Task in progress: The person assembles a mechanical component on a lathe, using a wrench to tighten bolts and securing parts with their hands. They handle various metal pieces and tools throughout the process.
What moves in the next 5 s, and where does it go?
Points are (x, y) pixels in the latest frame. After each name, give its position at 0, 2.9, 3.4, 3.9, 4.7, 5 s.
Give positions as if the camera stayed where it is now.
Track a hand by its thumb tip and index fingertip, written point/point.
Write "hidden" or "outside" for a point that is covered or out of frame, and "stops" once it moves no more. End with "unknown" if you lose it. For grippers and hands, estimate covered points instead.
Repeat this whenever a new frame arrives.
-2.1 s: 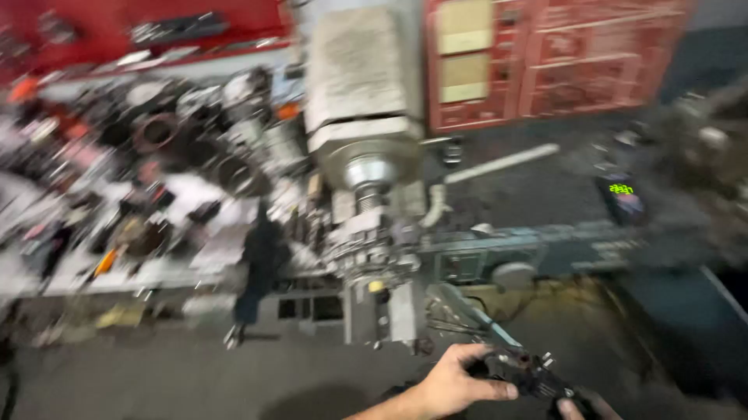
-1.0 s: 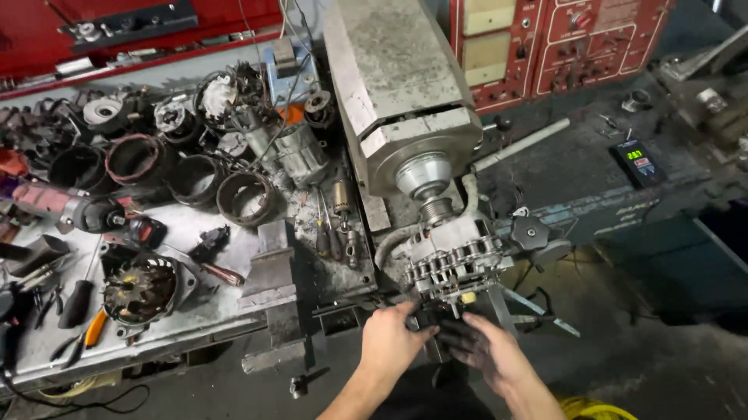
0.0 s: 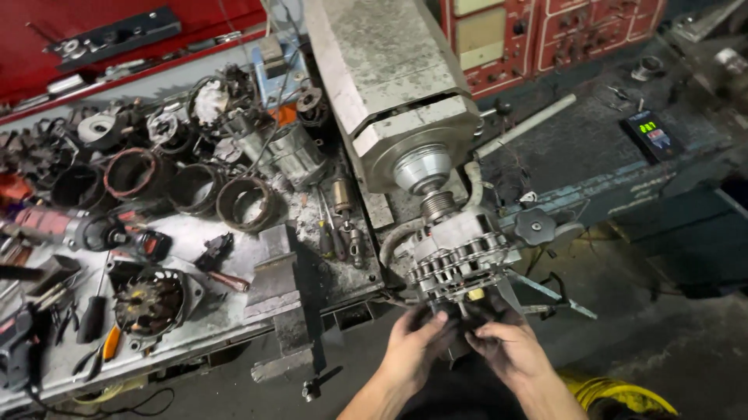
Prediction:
black plastic voltage regulator: (449, 313) hidden (461, 306) (445, 297) stops
right hand: (485, 330)/(486, 299) (211, 337)/(206, 333) (489, 330)/(500, 320) (459, 303)/(457, 295) (456, 298)/(461, 305) (453, 295)/(461, 302)

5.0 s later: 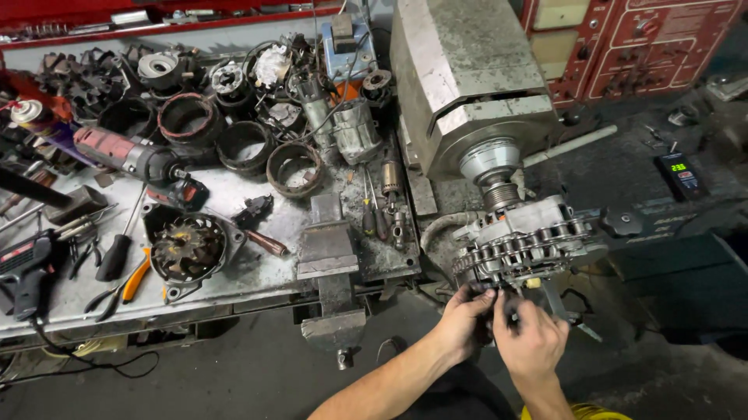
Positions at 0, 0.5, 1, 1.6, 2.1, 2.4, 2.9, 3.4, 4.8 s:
black plastic voltage regulator: (491, 294) (492, 293) (491, 297) (492, 307) (492, 295) (507, 295) (510, 295) hidden hidden
left hand: (489, 294)/(489, 292) (491, 294)/(489, 290) (478, 293)/(484, 290) (477, 300)/(476, 295) (498, 301)/(468, 285) (490, 297)/(497, 289) (489, 304)/(480, 308) (506, 304)/(486, 315) (499, 304)/(489, 301)
right hand: (506, 298)/(515, 305) (505, 302)/(513, 301) (502, 303)/(511, 297) (515, 319)/(509, 312) (520, 302)/(506, 294) (520, 300)/(510, 295) (532, 306)/(518, 298) (530, 313)/(515, 301) (525, 305)/(504, 296)

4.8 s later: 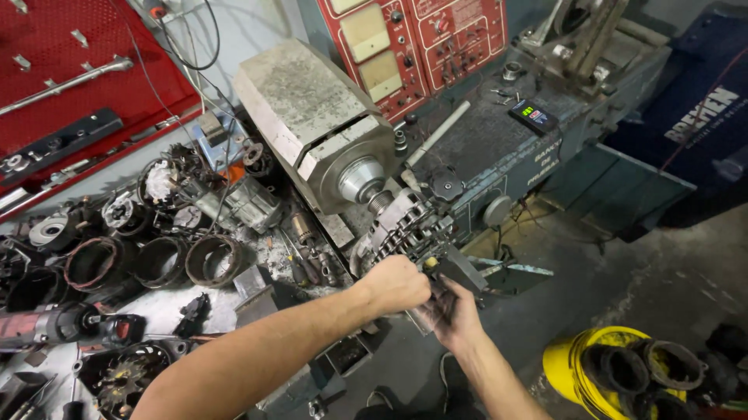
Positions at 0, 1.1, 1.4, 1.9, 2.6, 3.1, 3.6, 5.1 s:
left hand: (415, 291)/(408, 292) (288, 384)/(286, 379) (213, 406)/(208, 407) (221, 353)/(200, 358) (216, 374)/(214, 370) (200, 398)/(207, 392) (384, 346)/(423, 342) (433, 293)/(426, 298)
right hand: (443, 279)/(426, 280) (468, 318)/(459, 316) (443, 327)/(438, 328) (449, 369)/(444, 376) (389, 417)/(388, 415) (363, 410)/(363, 408) (449, 359)/(443, 344) (443, 275)/(444, 280)

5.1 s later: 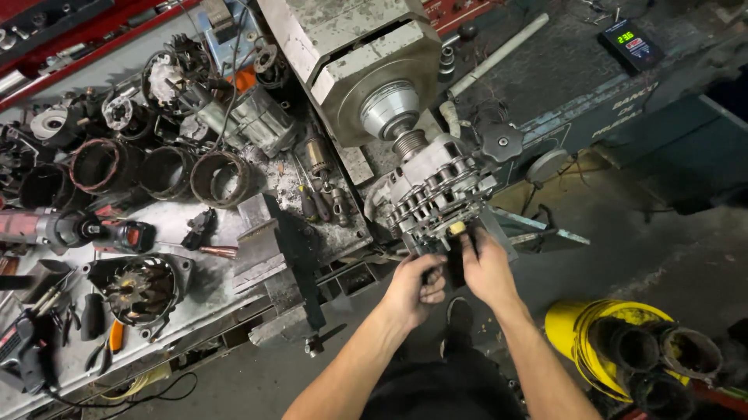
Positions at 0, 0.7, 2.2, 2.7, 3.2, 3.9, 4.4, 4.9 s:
left hand: (447, 258)/(438, 262) (443, 256)/(436, 257) (425, 248)/(425, 261) (425, 273)/(453, 275) (455, 266)/(477, 257) (450, 278)/(455, 271) (439, 285)/(443, 275) (413, 310)/(419, 300)
right hand: (464, 236)/(464, 240) (458, 245)/(460, 250) (461, 231)/(455, 232) (450, 304)/(454, 285) (474, 289)/(477, 270) (465, 288)/(463, 275) (472, 263)/(475, 258) (465, 235)/(464, 228)

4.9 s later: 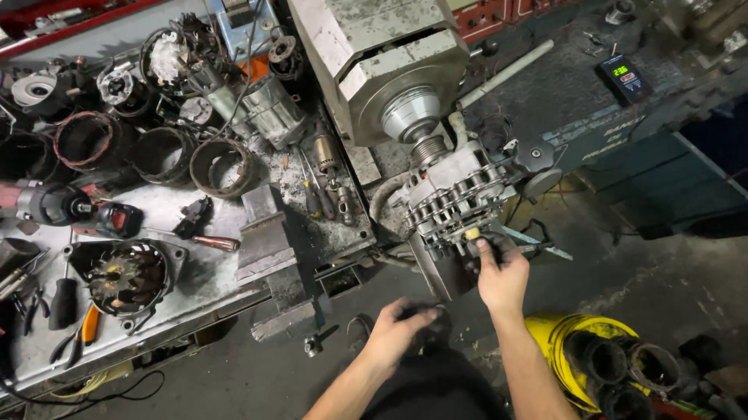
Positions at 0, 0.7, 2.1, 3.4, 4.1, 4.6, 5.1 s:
black plastic voltage regulator: (449, 246) (447, 247) (466, 238) (460, 246) stops
left hand: (430, 318)/(434, 308) (462, 267)/(450, 246) (289, 305)/(297, 290) (471, 266)/(457, 250) (473, 265)/(461, 246) (471, 263)/(454, 243) (470, 263)/(454, 244)
right hand: (483, 245)/(482, 238) (480, 239)/(480, 241) (490, 241)/(504, 244) (490, 234)/(488, 243) (498, 232)/(488, 233) (495, 231)/(486, 236) (489, 233)/(486, 235)

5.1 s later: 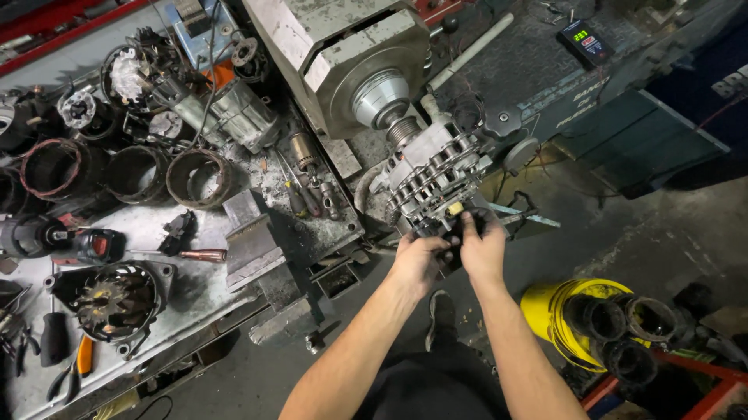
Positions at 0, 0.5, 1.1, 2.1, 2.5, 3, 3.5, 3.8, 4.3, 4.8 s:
black plastic voltage regulator: (436, 228) (437, 229) (437, 226) (446, 214) stops
red-handled nut driver: (201, 254) (201, 254) hidden (200, 250) (211, 254) (427, 293) (480, 283) (478, 284) (475, 282) (475, 278)
left hand: (452, 245)/(435, 228) (453, 248)/(437, 229) (447, 246)/(434, 230) (208, 247)/(208, 270) (197, 268)/(222, 271) (438, 333)/(422, 338) (457, 238)/(460, 241) (453, 239)/(459, 241) (468, 248)/(458, 252) (460, 257)/(470, 246)
right hand: (467, 213)/(464, 215) (470, 209)/(463, 220) (474, 207)/(464, 217) (495, 234)/(488, 242) (441, 340)/(444, 330) (466, 344)/(453, 320) (507, 327)/(498, 303) (506, 326)/(500, 302) (499, 337)/(511, 317) (517, 318)/(507, 322)

